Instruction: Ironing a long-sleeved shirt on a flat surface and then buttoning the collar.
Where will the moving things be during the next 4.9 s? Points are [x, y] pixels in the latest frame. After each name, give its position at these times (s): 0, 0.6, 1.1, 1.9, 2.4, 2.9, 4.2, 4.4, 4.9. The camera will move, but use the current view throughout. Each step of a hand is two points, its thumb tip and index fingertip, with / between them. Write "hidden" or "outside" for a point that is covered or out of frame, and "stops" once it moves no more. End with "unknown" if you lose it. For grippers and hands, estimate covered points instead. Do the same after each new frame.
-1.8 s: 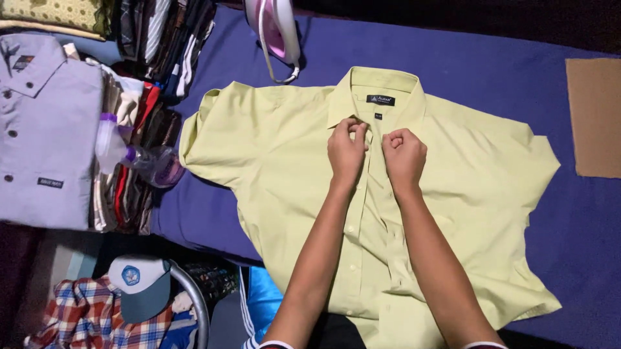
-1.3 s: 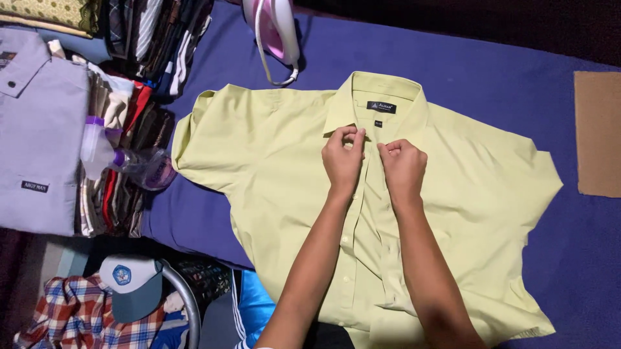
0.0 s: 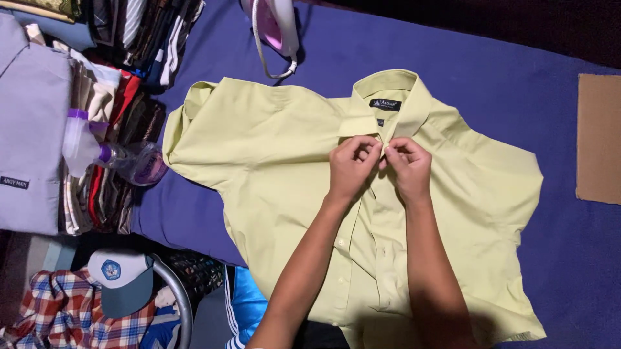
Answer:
light green collared shirt: [376, 209] [377, 209] [376, 209] [374, 209] [370, 208] [372, 211] [364, 210] stops
left hand: [378, 144]/[375, 144] [378, 145]/[375, 145] [374, 142]/[373, 143] [343, 134]/[345, 135] [337, 130]/[340, 135] [346, 130]/[346, 134] [347, 131]/[341, 129] [355, 136]/[349, 132] [368, 141]/[365, 135]
right hand: [387, 149]/[387, 147] [388, 142]/[390, 141] [380, 148]/[383, 147] [373, 140]/[387, 149] [379, 139]/[387, 149] [411, 134]/[414, 128] [372, 145]/[376, 146] [369, 146]/[376, 144] [378, 144]/[384, 139]

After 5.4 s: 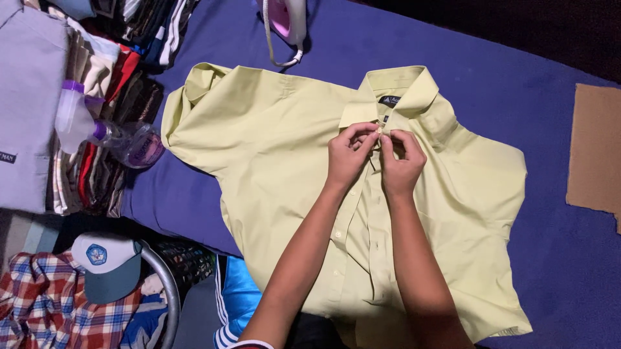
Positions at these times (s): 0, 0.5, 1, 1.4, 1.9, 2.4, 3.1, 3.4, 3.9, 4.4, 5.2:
left hand: [376, 135]/[376, 126] [373, 134]/[375, 128] [378, 138]/[373, 132] [371, 131]/[370, 130] [369, 129]/[368, 129] [369, 130]/[368, 128] [369, 133]/[366, 125] [368, 132]/[364, 123] [365, 130]/[365, 121] [369, 132]/[369, 120] [371, 120]/[367, 120]
right hand: [384, 137]/[390, 134] [380, 139]/[384, 134] [379, 142]/[381, 136] [375, 137]/[380, 134] [375, 136]/[378, 132] [373, 138]/[377, 133] [375, 138]/[375, 130] [375, 137]/[374, 129] [372, 141]/[372, 126] [372, 141]/[373, 125] [382, 127]/[385, 133]

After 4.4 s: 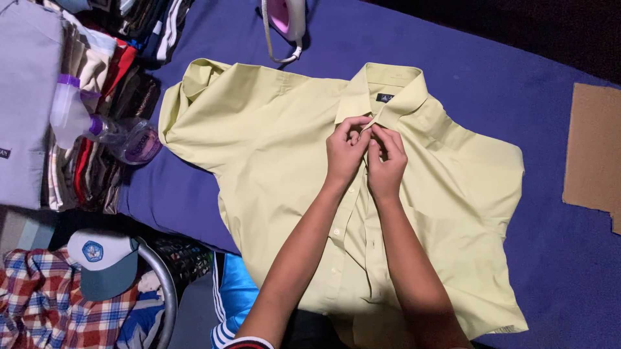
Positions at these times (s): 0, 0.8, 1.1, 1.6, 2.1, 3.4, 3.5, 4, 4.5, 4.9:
left hand: [369, 130]/[369, 119] [371, 118]/[366, 118] [369, 119]/[367, 119] [373, 120]/[370, 120] [372, 120]/[369, 119] [367, 118]/[367, 118] [364, 118]/[364, 118] [371, 124]/[371, 121] [373, 128]/[375, 126] [369, 130]/[374, 127]
right hand: [372, 140]/[373, 124] [382, 126]/[385, 131] [383, 124]/[387, 134] [383, 127]/[389, 130] [379, 126]/[383, 129] [401, 132]/[399, 133] [398, 133]/[396, 134] [381, 135]/[382, 134] [383, 136]/[386, 133] [377, 137]/[382, 128]

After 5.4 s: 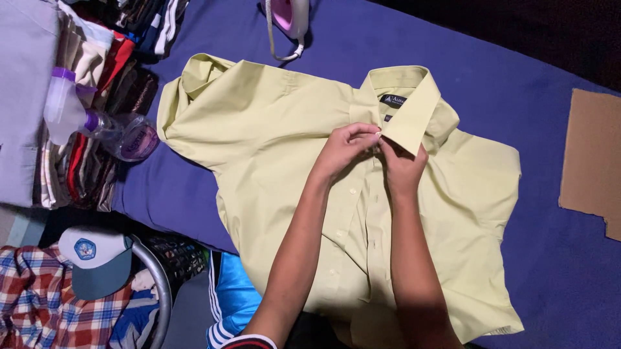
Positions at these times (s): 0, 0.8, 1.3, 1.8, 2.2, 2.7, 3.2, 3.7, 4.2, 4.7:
left hand: [374, 136]/[379, 131] [370, 133]/[371, 130] [374, 135]/[375, 131] [375, 134]/[377, 126] [373, 131]/[376, 123] [373, 130]/[374, 123] [372, 131]/[373, 127] [374, 130]/[372, 128] [370, 130]/[372, 123] [362, 152]/[363, 143]
right hand: [381, 140]/[388, 132] [376, 137]/[386, 133] [380, 136]/[387, 132] [381, 137]/[390, 128] [380, 136]/[392, 126] [378, 133]/[392, 123] [380, 135]/[393, 126] [379, 134]/[389, 128] [382, 132]/[388, 128] [367, 167]/[385, 163]

